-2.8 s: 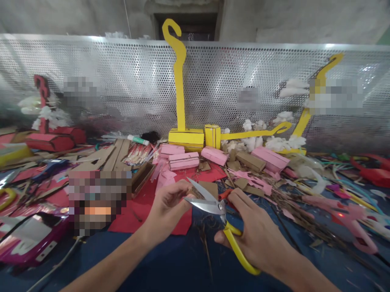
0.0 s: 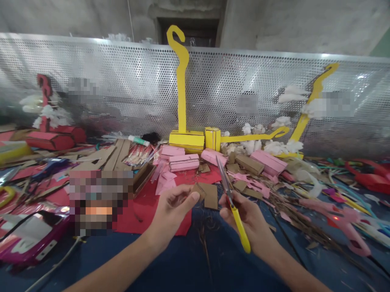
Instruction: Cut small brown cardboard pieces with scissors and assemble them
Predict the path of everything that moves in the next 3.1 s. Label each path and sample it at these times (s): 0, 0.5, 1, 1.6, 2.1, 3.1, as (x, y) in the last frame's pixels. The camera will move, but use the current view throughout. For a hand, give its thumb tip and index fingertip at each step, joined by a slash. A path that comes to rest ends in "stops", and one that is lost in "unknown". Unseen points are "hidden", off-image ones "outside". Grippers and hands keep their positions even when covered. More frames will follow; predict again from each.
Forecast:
scissors with yellow and red handles: (231, 200) (228, 205) (228, 207) (226, 201) (218, 207) (219, 209)
left hand: (203, 194)/(203, 198) (212, 205)/(214, 205) (213, 214)/(211, 216) (199, 192)/(200, 193) (198, 195)/(197, 198) (198, 194)/(201, 191)
right hand: (217, 208)/(221, 206) (207, 217)/(215, 214) (208, 221)/(218, 220) (219, 220)/(228, 205) (217, 230)/(221, 209) (221, 228)/(229, 224)

